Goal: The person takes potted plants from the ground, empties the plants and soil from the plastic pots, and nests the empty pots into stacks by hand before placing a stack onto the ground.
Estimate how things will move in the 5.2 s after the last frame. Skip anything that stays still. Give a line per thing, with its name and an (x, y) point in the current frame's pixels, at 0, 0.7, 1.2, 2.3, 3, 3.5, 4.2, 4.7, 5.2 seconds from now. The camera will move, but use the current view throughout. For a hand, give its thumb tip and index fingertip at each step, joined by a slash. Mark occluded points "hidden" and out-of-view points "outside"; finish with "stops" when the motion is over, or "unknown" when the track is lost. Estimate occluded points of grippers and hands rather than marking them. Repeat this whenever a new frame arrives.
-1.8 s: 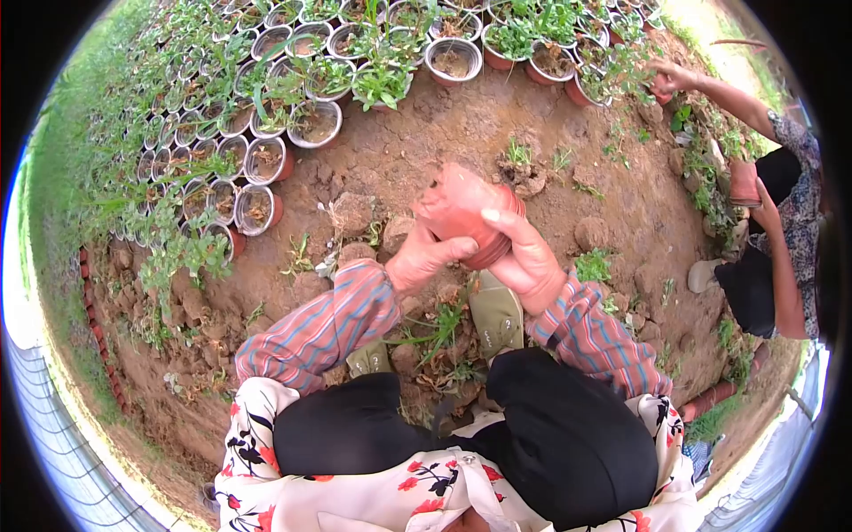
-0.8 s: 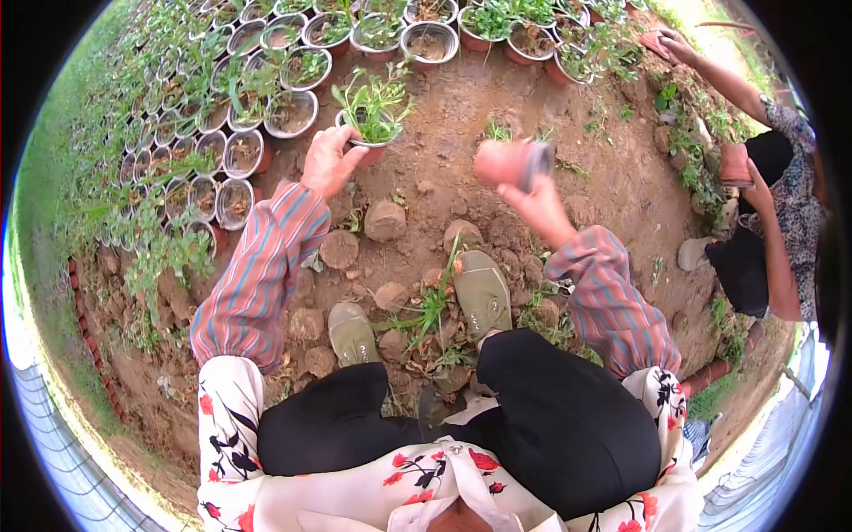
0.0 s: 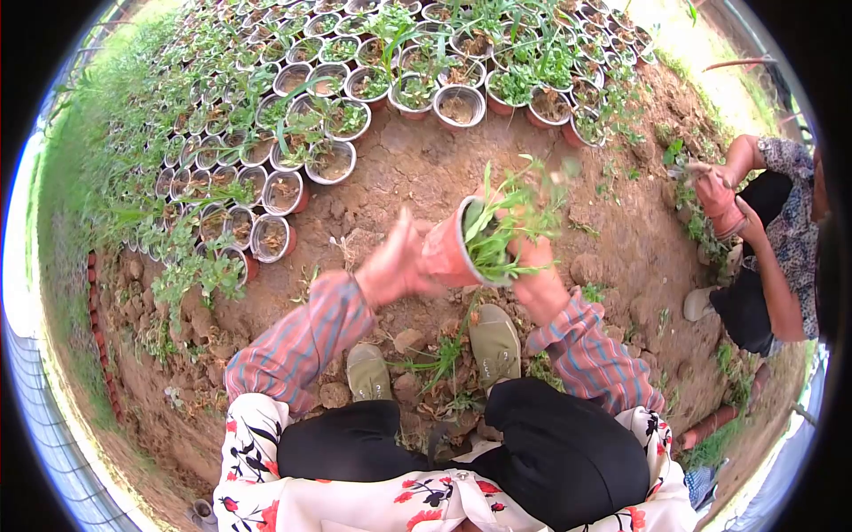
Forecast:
stack of empty red plastic pots: (530, 227) (531, 228) (526, 238) (510, 236) (548, 218) (565, 214) (548, 222) stops
red plastic pot with leafy plant: (463, 243) (438, 257) (439, 217) (470, 199) hidden hidden hidden hidden hidden
red plastic pot with dry soil: (459, 108) (459, 108) (459, 108) (459, 108) (459, 108) (515, 200) (456, 191) (454, 188) (444, 162)
left hand: (417, 210)/(451, 225) (438, 246)/(431, 223) (425, 238)/(424, 193) (466, 230)/(445, 155) (457, 156)/(454, 109) (486, 214)/(492, 200) (434, 156)/(456, 169) (453, 190)/(450, 174) (426, 158)/(422, 152)
right hand: (497, 227)/(495, 206) (521, 232)/(523, 207) (518, 240)/(518, 216) (519, 231)/(502, 207) (550, 208)/(542, 190) (550, 206)/(553, 189) (551, 215)/(543, 198) stops

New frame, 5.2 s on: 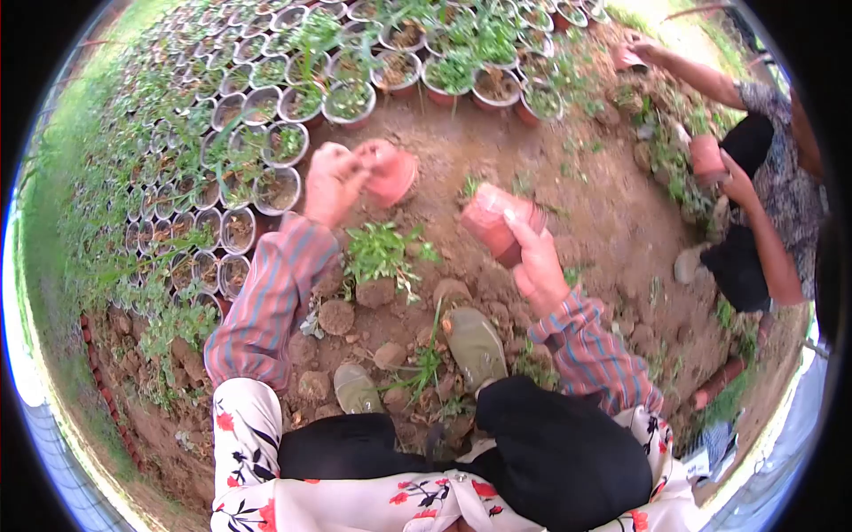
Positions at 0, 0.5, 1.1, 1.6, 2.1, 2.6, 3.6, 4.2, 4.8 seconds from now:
stack of empty red plastic pots: (503, 223) (495, 222) (502, 210) (503, 216) (381, 283) (426, 273) (344, 319) (329, 304) (370, 267)
red plastic pot with dry soil: (385, 172) (464, 194) hidden hidden hidden hidden hidden hidden hidden
red plastic pot with tall weeds: (349, 104) (349, 104) (349, 104) (415, 169) (360, 332) (351, 362) (295, 317) hidden hidden
red plastic pot with withered plant: (234, 277) (234, 277) (234, 277) (234, 277) (234, 277) (234, 277) (234, 277) (234, 277) (342, 323)
left hand: (366, 171)/(360, 166) (435, 201)/(433, 184) (372, 143)/(352, 114) (394, 202)/(393, 191) (308, 317)/(364, 304) (340, 343)/(336, 334) (321, 343)/(277, 266) (331, 323)/(308, 289) (332, 348)/(328, 337)
right hand: (509, 211)/(500, 195) (511, 197)/(492, 180) (513, 197)/(494, 173) (507, 202)/(495, 184) (372, 299)/(354, 265) (420, 268)/(408, 237) (334, 325)/(320, 279) (336, 317)/(323, 274) (361, 277)/(352, 248)

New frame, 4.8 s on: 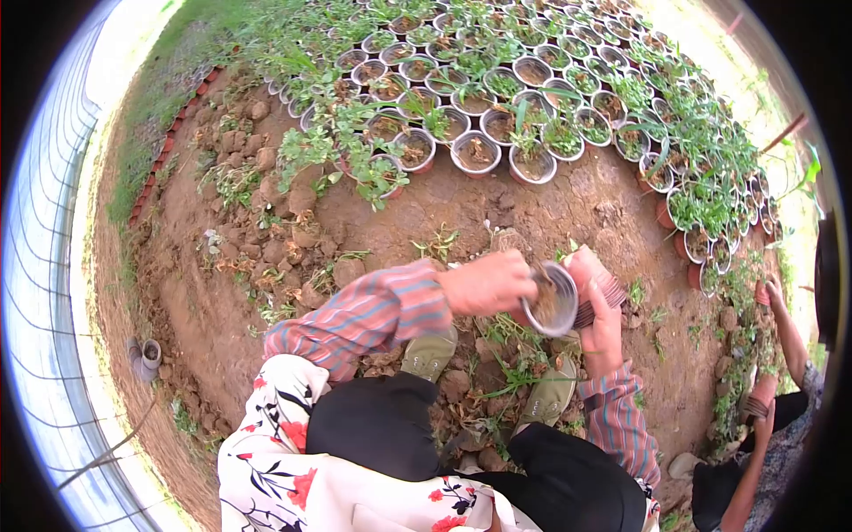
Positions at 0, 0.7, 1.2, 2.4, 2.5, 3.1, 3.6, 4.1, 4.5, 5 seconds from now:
stack of empty red plastic pots: (594, 283) (587, 306) (581, 305) (589, 309) (590, 310) (593, 308) (591, 301) (593, 299) (580, 294) (612, 302)
red plastic pot with withered plant: (549, 299) (471, 266) (474, 266) (469, 225) (456, 235) (458, 238) (562, 264) (575, 275) hidden hidden
left hand: (515, 308)/(527, 299) (470, 238)/(471, 238) (479, 261)/(477, 234) (455, 216)/(454, 207) (443, 239)/(445, 236) (452, 218)/(455, 215) (539, 244)/(542, 239) (562, 265)/(569, 240) (577, 319)/(579, 285) (483, 170)/(475, 166)
right hand: (588, 285)/(588, 260) (585, 311)/(593, 286) (578, 310)/(583, 282) (588, 312)/(591, 285) (590, 312)/(592, 284) (593, 311)/(593, 282) (588, 301)/(588, 271) (601, 301)/(593, 268) (596, 303)/(587, 271) (617, 310)/(614, 274)

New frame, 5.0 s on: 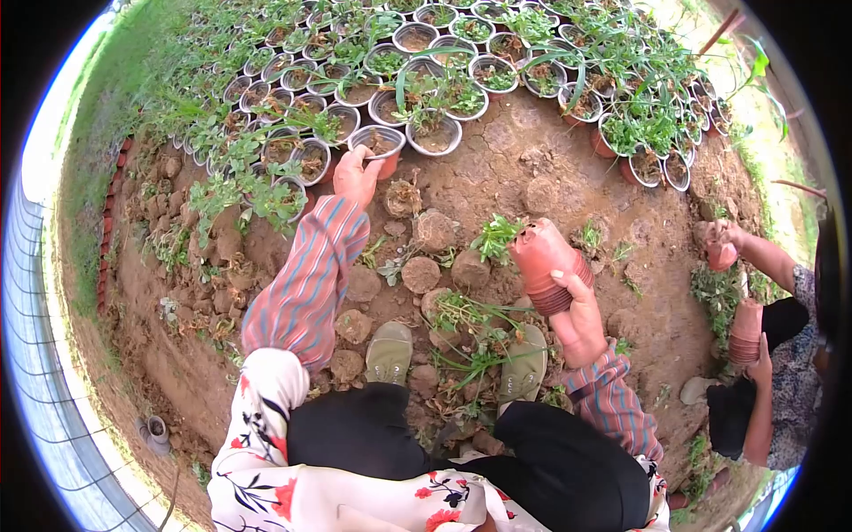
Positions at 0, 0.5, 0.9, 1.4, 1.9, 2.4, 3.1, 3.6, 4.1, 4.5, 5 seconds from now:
stack of empty red plastic pots: (550, 266) (552, 260) (550, 270) (551, 270) (557, 273) (556, 272) (526, 274) (568, 269) (580, 256) (554, 260) (584, 265)
red plastic pot with dried leaves: (377, 148) (511, 290) (485, 298) (448, 261) (433, 200) (445, 245) (512, 246) hidden hidden hidden hidden
red plastic pot with thin sprig: (434, 133) (434, 133) (434, 133) (434, 133) (434, 133) (434, 133) (434, 133) (435, 133) (523, 225) (508, 301) (468, 261)
left hand: (380, 160)/(372, 158) (490, 303)/(489, 274) (452, 248)/(489, 268) (450, 273)/(460, 248) (413, 221)/(405, 203) (420, 242)/(423, 234) (523, 282)/(507, 222) (445, 170)/(436, 144) (491, 248)/(501, 236) (480, 259)/(507, 278) (468, 230)/(466, 239)
right hand: (556, 275)/(546, 232) (538, 281)/(537, 237) (549, 280)/(544, 243) (549, 276)/(548, 242) (556, 278)/(554, 241) (553, 284)/(548, 246) (553, 276)/(531, 247) (572, 268)/(565, 237) (579, 251)/(578, 230) (544, 280)/(542, 250) (596, 258)/(589, 239)

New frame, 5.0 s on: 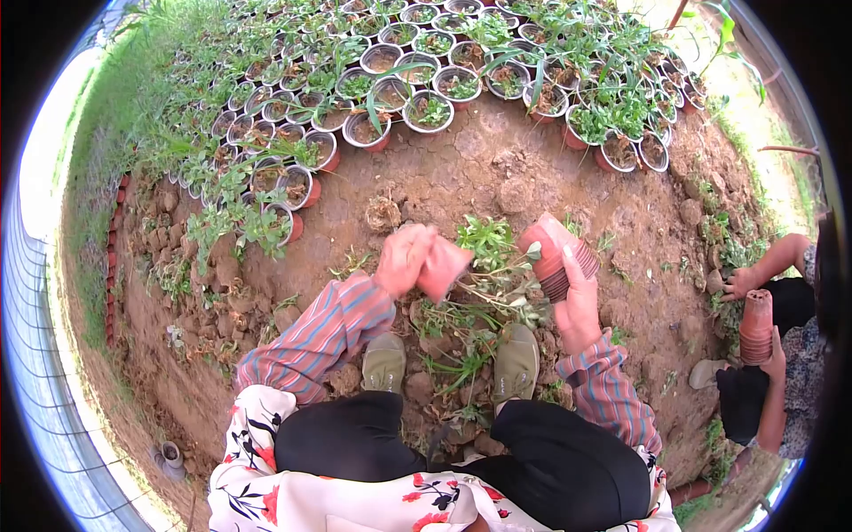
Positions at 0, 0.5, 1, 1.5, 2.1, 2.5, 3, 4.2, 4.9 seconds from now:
stack of empty red plastic pots: (556, 257) (552, 258) (547, 259) (527, 263) (512, 263) (559, 261) (557, 244) (551, 256) (550, 257)
red plastic pot with thin sprig: (443, 266) (465, 274) (414, 263) (455, 219) (499, 243) hidden hidden hidden hidden
red plastic pot with small green plant: (427, 112) (427, 112) (427, 112) (427, 112) (427, 112) (428, 111) (527, 275) (468, 279) (475, 262)
left hand: (435, 235)/(439, 245) (452, 275)/(440, 261) (391, 265)/(403, 261) (411, 222)/(416, 210) (497, 299)/(499, 248) (428, 143)/(424, 126) (488, 295)/(500, 284) (465, 284)/(463, 246) (439, 257)/(436, 248)
right hand: (566, 248)/(559, 230) (563, 252)/(556, 235) (557, 253)/(549, 234) (543, 254)/(531, 236) (536, 263)/(522, 236) (570, 257)/(559, 230) (550, 253)/(547, 231) (549, 263)/(555, 240) (551, 258)/(552, 231)

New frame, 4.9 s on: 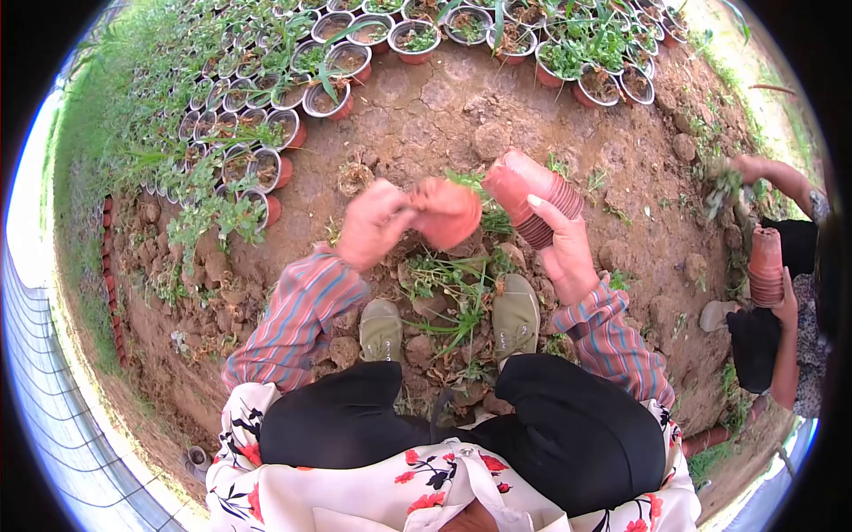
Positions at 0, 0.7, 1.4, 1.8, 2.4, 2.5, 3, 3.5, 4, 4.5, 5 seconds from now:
stack of empty red plastic pots: (531, 198) (496, 220) (459, 216) (472, 229) (481, 234) (482, 235) (484, 235) (482, 232) (474, 225) (458, 226) (512, 203)
red plastic pot with small green plant: (446, 213) (460, 188) hidden hidden hidden hidden hidden hidden hidden hidden hidden
red plastic pot with soil: (258, 211) (258, 211) (258, 211) (255, 213) (338, 210) (336, 208) (328, 216) (329, 221) (362, 193) (427, 212) hidden
left hand: (410, 213)/(406, 205) (440, 197)/(430, 162) (380, 228)/(361, 198) (265, 225)/(264, 225) (353, 228)/(317, 199) (349, 230)/(313, 195) (328, 228)/(302, 202) (324, 237)/(319, 220) (340, 210)/(333, 204) (453, 251)/(447, 207) (339, 118)/(332, 115)
right hand: (531, 199)/(530, 171) (510, 216)/(495, 192) (470, 221)/(460, 185) (478, 227)/(473, 201) (489, 233)/(481, 208) (490, 233)/(480, 207) (490, 235)/(478, 207) (492, 230)/(478, 202) (483, 223)/(469, 195) (460, 231)/(456, 200) (524, 200)/(513, 180)

